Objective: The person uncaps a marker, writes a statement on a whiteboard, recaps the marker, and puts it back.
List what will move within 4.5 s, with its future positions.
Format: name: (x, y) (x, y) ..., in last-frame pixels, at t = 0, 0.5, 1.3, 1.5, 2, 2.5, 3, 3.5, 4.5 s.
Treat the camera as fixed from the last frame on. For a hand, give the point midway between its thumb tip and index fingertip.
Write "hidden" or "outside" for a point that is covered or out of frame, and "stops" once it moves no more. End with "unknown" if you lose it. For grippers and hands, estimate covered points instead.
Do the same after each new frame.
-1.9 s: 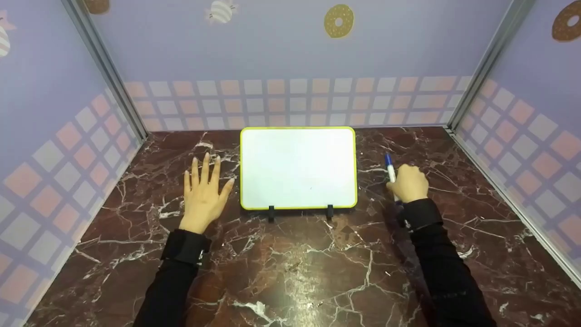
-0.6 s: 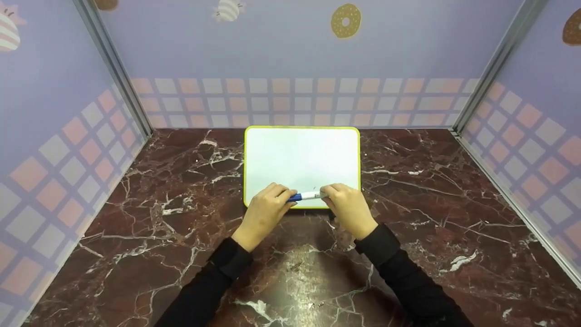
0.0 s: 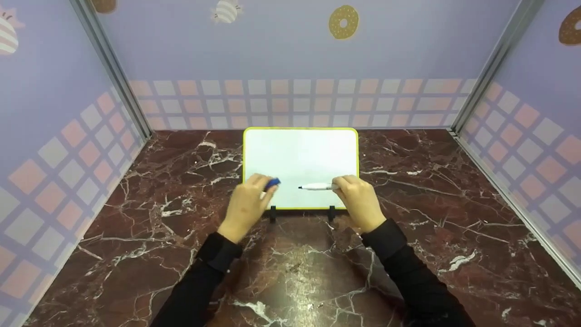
white marker with blue end: (323, 186) (323, 186) (324, 187) (322, 188) (313, 199) (309, 198) (311, 182) (304, 167) (284, 161)
blue marker cap: (271, 183) (225, 183) (221, 202) (220, 207) (220, 207) (220, 207) (220, 207) (220, 207) hidden
left hand: (273, 181) (222, 182) (220, 196) (230, 179) (299, 195) (299, 199) (296, 186) (260, 158) (242, 172)
right hand: (330, 184) (331, 183) (330, 185) (329, 185) (315, 192) (309, 191) (303, 179) (295, 163) (267, 154)

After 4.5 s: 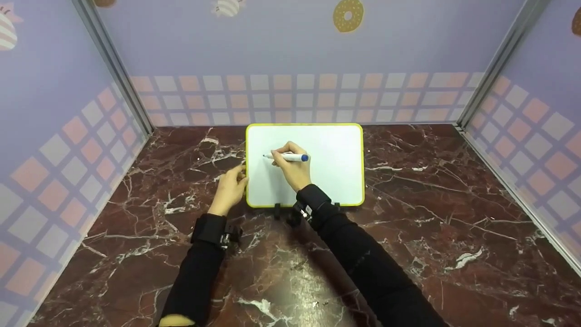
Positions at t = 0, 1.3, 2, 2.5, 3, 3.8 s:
white marker with blue end: (288, 157) (291, 162) (292, 163) (295, 165) (295, 163) (303, 162)
right hand: (271, 151) (276, 156) (277, 158) (281, 159) (281, 156) (288, 154)

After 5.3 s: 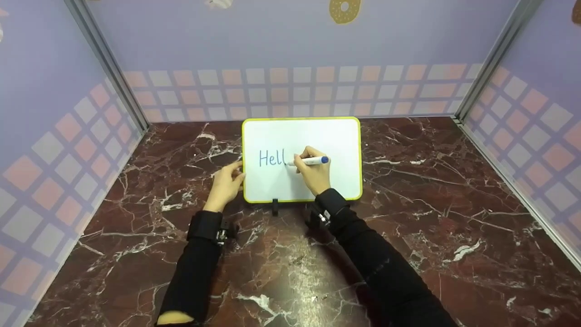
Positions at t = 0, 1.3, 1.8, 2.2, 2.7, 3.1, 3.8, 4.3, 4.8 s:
white marker with blue end: (308, 162) (325, 156) (328, 155) (330, 155) (332, 155) (340, 155) (338, 154) (348, 153) (349, 154)
right hand: (294, 156) (314, 149) (315, 149) (319, 150) (322, 149) (329, 148) (329, 149) (338, 147) (340, 150)

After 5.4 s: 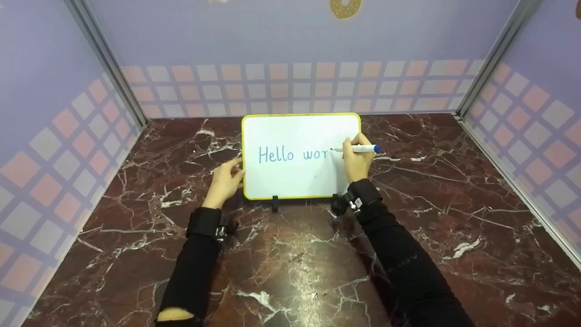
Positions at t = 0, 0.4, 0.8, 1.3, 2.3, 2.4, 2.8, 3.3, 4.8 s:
white marker with blue end: (356, 149) (355, 147) (356, 151) (365, 152) (365, 147) (365, 150) (370, 152) (373, 146) (387, 151)
right hand: (346, 141) (342, 139) (347, 146) (356, 145) (353, 140) (355, 143) (361, 145) (361, 138) (376, 142)

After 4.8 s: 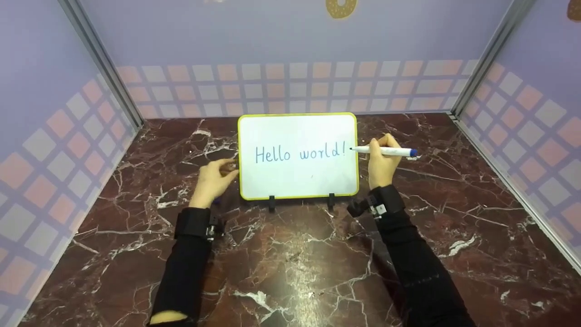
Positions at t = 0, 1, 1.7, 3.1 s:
white marker with blue end: (383, 151) (376, 159) (339, 172) (334, 170)
blue marker cap: hidden (231, 161) (293, 178) (301, 175)
left hand: (232, 163) (231, 157) (295, 175) (303, 172)
right hand: (372, 142) (361, 149) (321, 164) (313, 161)

